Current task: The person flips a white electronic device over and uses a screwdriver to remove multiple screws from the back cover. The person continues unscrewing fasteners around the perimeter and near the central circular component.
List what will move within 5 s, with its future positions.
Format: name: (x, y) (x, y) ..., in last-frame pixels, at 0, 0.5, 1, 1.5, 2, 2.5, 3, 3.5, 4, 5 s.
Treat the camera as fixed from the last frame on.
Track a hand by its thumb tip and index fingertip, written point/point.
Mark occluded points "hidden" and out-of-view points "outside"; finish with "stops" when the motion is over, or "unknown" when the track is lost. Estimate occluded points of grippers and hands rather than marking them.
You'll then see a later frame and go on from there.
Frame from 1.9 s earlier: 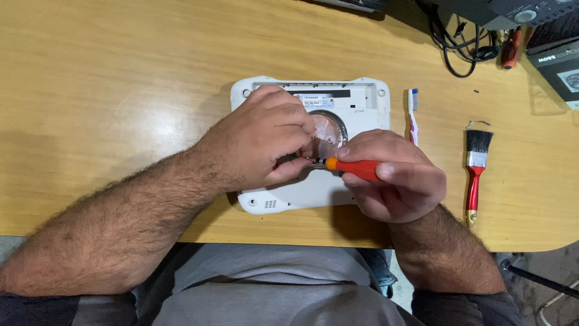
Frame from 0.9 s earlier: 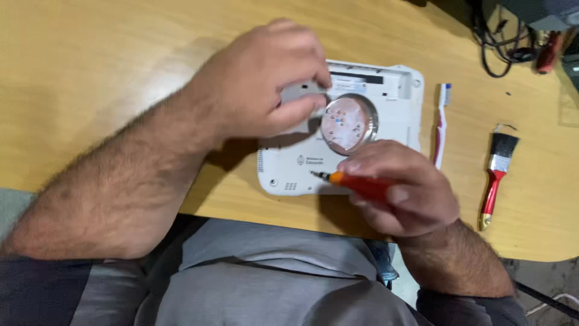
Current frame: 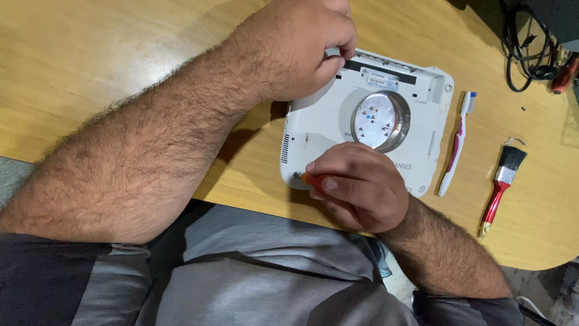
red and orange screwdriver: (316, 182) (315, 173) (313, 177) (311, 189) (314, 184) (322, 183) (316, 187) (324, 182) (318, 186) (313, 197)
right hand: (315, 193)/(327, 184) (312, 185)/(323, 163) (314, 192)/(321, 179) (298, 211)/(313, 199) (318, 190)/(321, 193) (295, 205)/(319, 195) (315, 200)/(313, 197) (298, 210)/(315, 190) (302, 201)/(305, 194) (295, 214)/(305, 203)

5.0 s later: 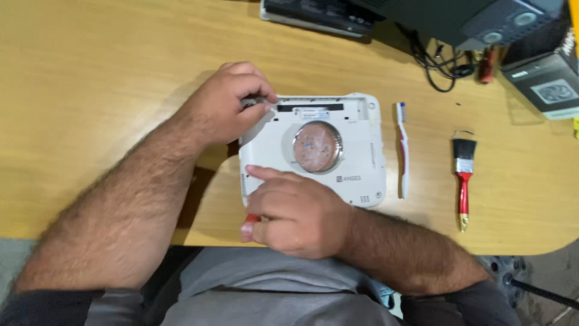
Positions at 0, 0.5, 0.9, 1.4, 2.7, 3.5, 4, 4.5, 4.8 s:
red and orange screwdriver: (252, 219) (257, 206) (252, 215) (254, 207) (250, 211) (258, 213) (360, 152) (351, 147) (343, 150)
left hand: (269, 106)/(268, 101) (268, 105)/(272, 103) (268, 106)/(272, 103) (268, 106)/(271, 104) (266, 105)/(271, 103) (267, 107)/(273, 102) (274, 116)/(277, 103) (301, 186)/(326, 120) (299, 178)/(325, 128)
right hand: (240, 236)/(246, 225) (254, 225)/(262, 214) (252, 220)/(259, 225) (245, 213)/(266, 210) (248, 214)/(252, 220) (252, 220)/(257, 215) (370, 165)/(386, 146) (352, 159)/(370, 146) (343, 160)/(360, 147)

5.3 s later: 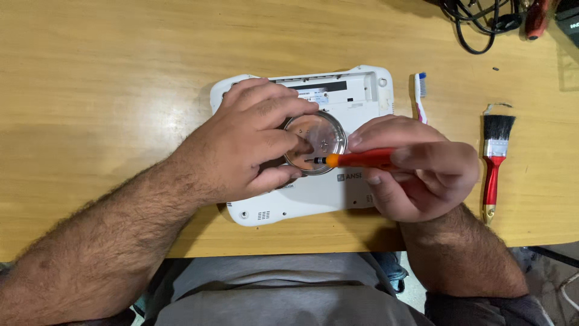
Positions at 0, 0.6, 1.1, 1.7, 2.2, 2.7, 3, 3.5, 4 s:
red and orange screwdriver: (364, 158) (367, 156) (368, 154) (366, 158) (360, 170) (359, 175) (413, 197) (393, 214) (388, 212)
left hand: (301, 170)/(297, 152) (303, 158)/(312, 161) (288, 157)/(311, 147) (305, 155)/(304, 157) (311, 162)/(311, 158) (308, 167)/(311, 158) (284, 149)/(292, 109) (258, 81)/(263, 61) (259, 84)/(265, 65)
right hand: (377, 169)/(407, 161) (381, 165)/(417, 158) (381, 162)/(416, 156) (379, 168)/(413, 159) (353, 196)/(382, 176) (353, 184)/(384, 177) (412, 206)/(480, 213) (390, 224)/(410, 215) (384, 218)/(402, 217)

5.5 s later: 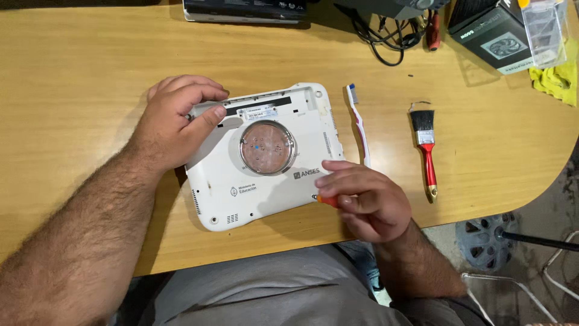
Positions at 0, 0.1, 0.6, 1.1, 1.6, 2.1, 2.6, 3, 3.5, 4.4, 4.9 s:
right hand: (339, 214)/(334, 206) (328, 213)/(342, 205) (339, 191)/(340, 195) (331, 218)/(348, 198) (337, 211)/(347, 208) (331, 221)/(349, 205) (334, 209)/(340, 208) (326, 211)/(344, 210) (331, 217)/(352, 204) (326, 213)/(346, 218) (327, 207)/(355, 210)

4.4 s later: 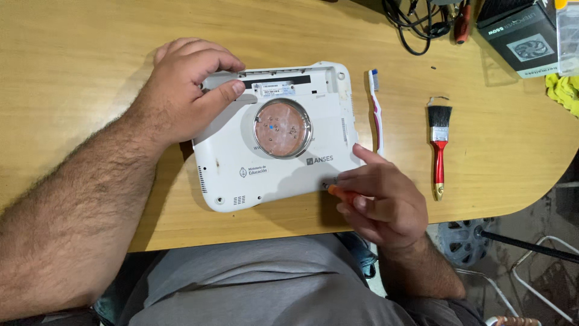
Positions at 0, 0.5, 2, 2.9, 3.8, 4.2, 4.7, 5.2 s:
red and orange screwdriver: (346, 195) (349, 188) (344, 189) (336, 127) (345, 126) (346, 119) (339, 121) (335, 134)
left hand: (241, 85)/(240, 70) (240, 85)/(240, 69) (240, 87)/(239, 70) (253, 115)/(257, 81) (261, 146)/(275, 109) (282, 152)/(281, 130) (276, 134)/(278, 131) (269, 125)/(283, 130)
right hand: (342, 203)/(363, 211) (343, 198)/(373, 203) (346, 195)/(362, 207) (347, 134)/(355, 127) (361, 132)/(369, 121) (378, 116)/(393, 105) (363, 124)/(385, 115) (357, 141)/(374, 133)

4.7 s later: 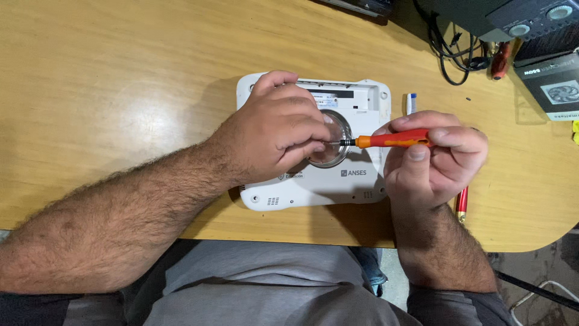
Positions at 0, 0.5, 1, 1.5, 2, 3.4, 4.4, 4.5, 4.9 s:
red and orange screwdriver: (394, 139) (389, 151) (380, 159) (368, 164) (361, 201) (303, 202) (307, 210) (312, 207) (314, 210)
left hand: (325, 143)/(328, 141) (316, 133)/(330, 140) (323, 146)/(323, 140) (325, 147)/(322, 148) (324, 158)/(330, 124) (308, 111)/(308, 96) (306, 109)/(309, 95) (304, 109)/(308, 95) (290, 81)/(301, 73)
right hand: (420, 145)/(440, 140) (412, 160)/(431, 155) (396, 171)/(411, 170) (370, 175)/(390, 172) (366, 218)/(387, 207) (309, 217)/(308, 206) (308, 220)/(307, 220) (300, 219)/(319, 210) (327, 225)/(322, 216)

